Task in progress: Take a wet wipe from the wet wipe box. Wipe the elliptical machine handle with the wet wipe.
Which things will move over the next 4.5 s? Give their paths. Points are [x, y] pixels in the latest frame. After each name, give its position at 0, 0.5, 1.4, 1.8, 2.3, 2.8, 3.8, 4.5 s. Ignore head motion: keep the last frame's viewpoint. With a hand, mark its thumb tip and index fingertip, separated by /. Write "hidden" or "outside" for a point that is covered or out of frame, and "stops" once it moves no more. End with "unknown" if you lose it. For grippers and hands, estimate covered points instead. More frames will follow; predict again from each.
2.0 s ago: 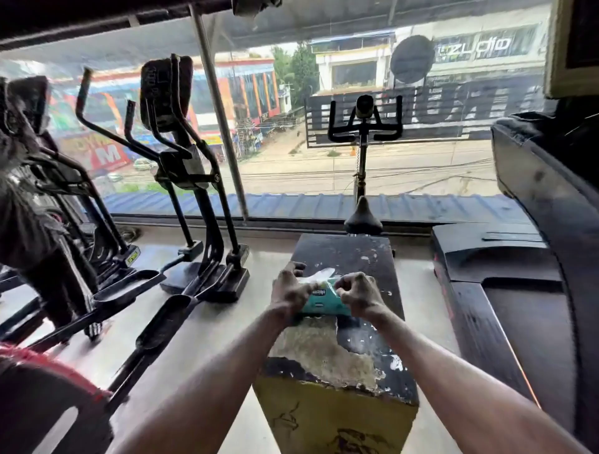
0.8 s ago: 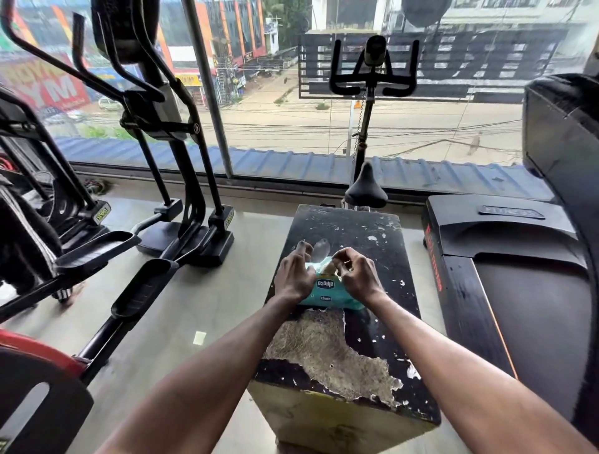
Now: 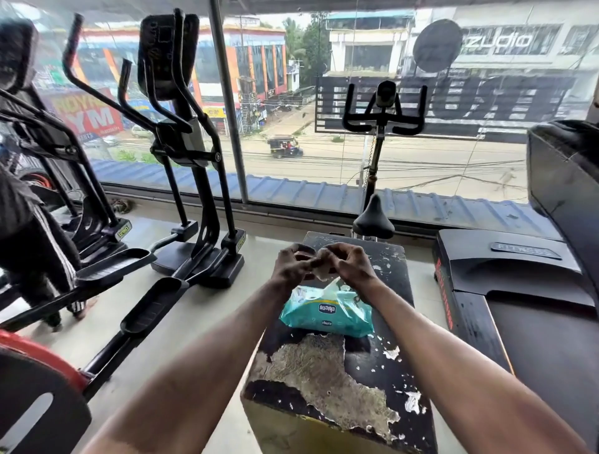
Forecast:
white wet wipe: [323, 266] [230, 193] [141, 120] [161, 89] [174, 55] [191, 37] [180, 19] [177, 17]
black elliptical swing handle: [183, 89] [183, 89] [183, 89] [183, 89] [183, 89] [181, 56] [178, 58] [178, 62]
left hand: [325, 257]/[316, 256] [218, 190]/[217, 189] [135, 115]/[126, 101] [156, 85]/[155, 80] [170, 53]/[173, 48] [174, 49]/[174, 46] [177, 55]/[181, 48] [176, 57]/[178, 55]
right hand: [320, 253]/[319, 255] [228, 187]/[231, 195] [146, 113]/[143, 103] [162, 84]/[163, 80] [174, 47]/[178, 50] [187, 30]/[189, 31] [184, 26]/[178, 20] [183, 19]/[177, 17]

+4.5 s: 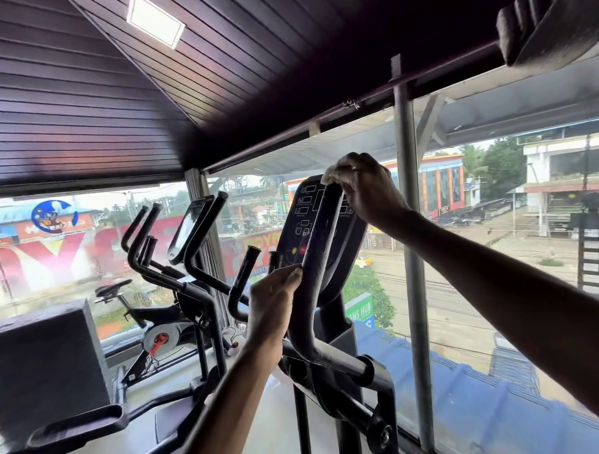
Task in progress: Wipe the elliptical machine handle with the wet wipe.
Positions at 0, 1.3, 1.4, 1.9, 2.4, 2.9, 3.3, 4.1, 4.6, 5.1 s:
white wet wipe: [327, 178] [315, 200] [314, 207] [314, 207] [306, 236] [305, 246] [299, 262] [323, 175] [328, 173] [312, 216]
black elliptical swing handle: [314, 267] [298, 269] [295, 269] [287, 272] [275, 283] [261, 291] [254, 298] [252, 278] [272, 275] [282, 282]
left hand: [300, 274]/[308, 266] [298, 276]/[304, 266] [298, 279]/[305, 268] [297, 278]/[304, 271] [290, 293]/[303, 281] [290, 304]/[303, 291] [292, 305]/[303, 289] [300, 278]/[308, 265] [299, 282]/[306, 267] [285, 309]/[302, 300]
right hand: [339, 180]/[326, 178] [325, 200]/[313, 201] [320, 216]/[309, 214] [322, 212]/[310, 211] [319, 236]/[308, 230] [316, 251]/[312, 246] [311, 267]/[305, 259] [330, 175]/[323, 173] [335, 180]/[327, 179] [321, 221]/[314, 215]

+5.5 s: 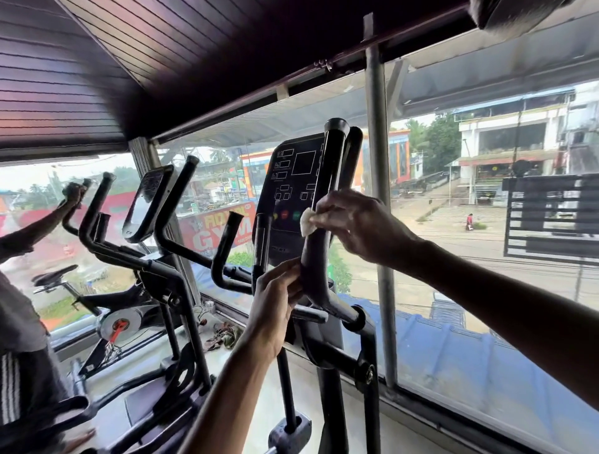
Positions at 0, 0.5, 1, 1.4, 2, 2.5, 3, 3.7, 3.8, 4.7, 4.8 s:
white wet wipe: [308, 222] [304, 238] [301, 277] [307, 261] [318, 288] [325, 290] [324, 308] [326, 302] [324, 280] [298, 253] [300, 247]
black elliptical swing handle: [317, 239] [320, 223] [318, 231] [319, 225] [319, 228] [317, 229] [319, 230] [317, 230] [317, 226] [310, 221] [312, 220]
left hand: [302, 272]/[319, 263] [292, 273]/[308, 264] [278, 263]/[306, 264] [297, 267]/[310, 262] [298, 276]/[309, 267] [302, 268]/[314, 267] [305, 271]/[315, 264] [303, 270]/[313, 268] [299, 267]/[314, 267] [281, 252]/[309, 267] [281, 251]/[310, 266]
right hand: [321, 225]/[311, 220] [318, 248]/[310, 246] [314, 275]/[306, 273] [320, 263]/[318, 255] [319, 300]/[322, 294] [321, 305]/[320, 302] [320, 310]/[318, 311] [321, 307]/[323, 304] [318, 294]/[321, 290] [298, 261]/[304, 253] [299, 260]/[304, 251]

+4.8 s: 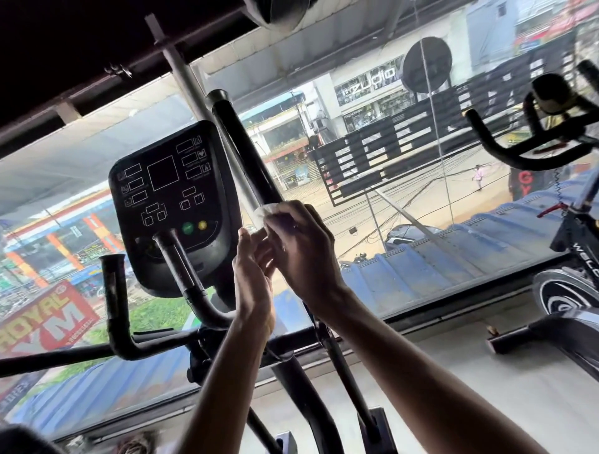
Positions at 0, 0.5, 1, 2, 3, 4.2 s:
white wet wipe: [266, 212] [288, 248] [305, 276] [308, 276] [310, 273] [302, 269]
black elliptical swing handle: [262, 183] [266, 190] [270, 197] [266, 192] [268, 188] [263, 187]
left hand: [243, 231]/[280, 228] [252, 238]/[278, 230] [268, 243]/[281, 228] [276, 245]/[283, 233] [282, 247]/[287, 231] [292, 248]/[289, 239]
right hand: [272, 224]/[271, 214] [297, 259]/[292, 253] [308, 273]/[307, 270] [309, 276]/[306, 275] [309, 273]/[309, 270] [310, 275]/[304, 269]

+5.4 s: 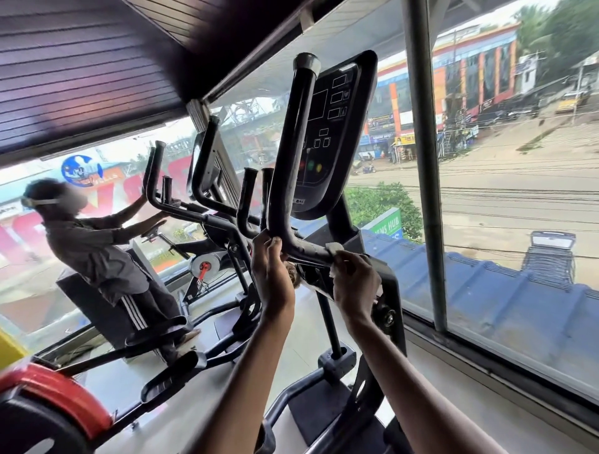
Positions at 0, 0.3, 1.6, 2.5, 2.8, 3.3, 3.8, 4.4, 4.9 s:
white wet wipe: [334, 251] [330, 249] [298, 253] [288, 208] [291, 196] [294, 161] [300, 131] [307, 93] [314, 54]
left hand: [277, 240]/[282, 230] [274, 239]/[282, 228] [266, 240]/[284, 237] [266, 223]/[267, 205] [271, 213]/[270, 197] [275, 199]/[273, 185] [285, 168]/[275, 152] [294, 144]/[288, 133] [293, 144]/[288, 135]
right hand: [339, 258]/[336, 255] [338, 257]/[333, 256] [305, 244]/[299, 244] [296, 212]/[292, 208] [295, 207]/[293, 202] [303, 167]/[300, 162] [307, 140]/[305, 134] [310, 104]/[309, 100] [322, 64]/[318, 61]

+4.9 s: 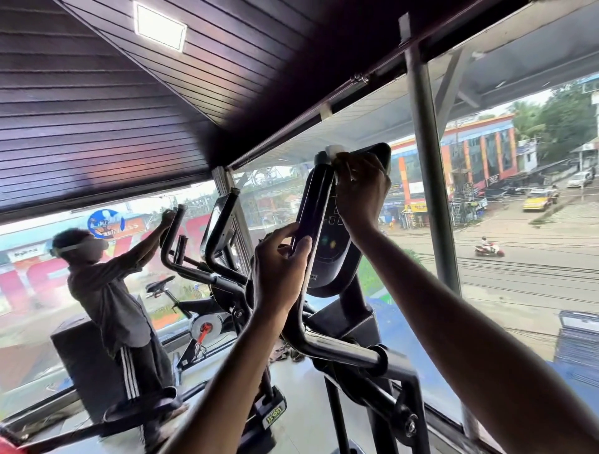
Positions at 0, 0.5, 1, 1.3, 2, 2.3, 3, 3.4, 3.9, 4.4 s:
white wet wipe: [335, 153] [318, 168] [317, 148] [336, 160] [321, 240] [309, 308] [342, 335] [360, 342] [373, 347] [310, 328]
left hand: [311, 236]/[306, 224] [304, 242]/[308, 232] [306, 237]/[309, 233] [308, 237]/[311, 231] [294, 280]/[301, 272] [290, 310]/[299, 298] [315, 351]/[299, 327] [324, 348]/[308, 335] [322, 349]/[305, 333] [291, 345]/[291, 330]
right hand: [341, 162]/[338, 159] [337, 182]/[324, 166] [324, 155]/[316, 150] [343, 166]/[343, 162] [321, 251]/[320, 244] [310, 322]/[306, 314] [353, 355]/[343, 333] [375, 364]/[368, 343] [383, 373]/[375, 346] [324, 341]/[317, 330]

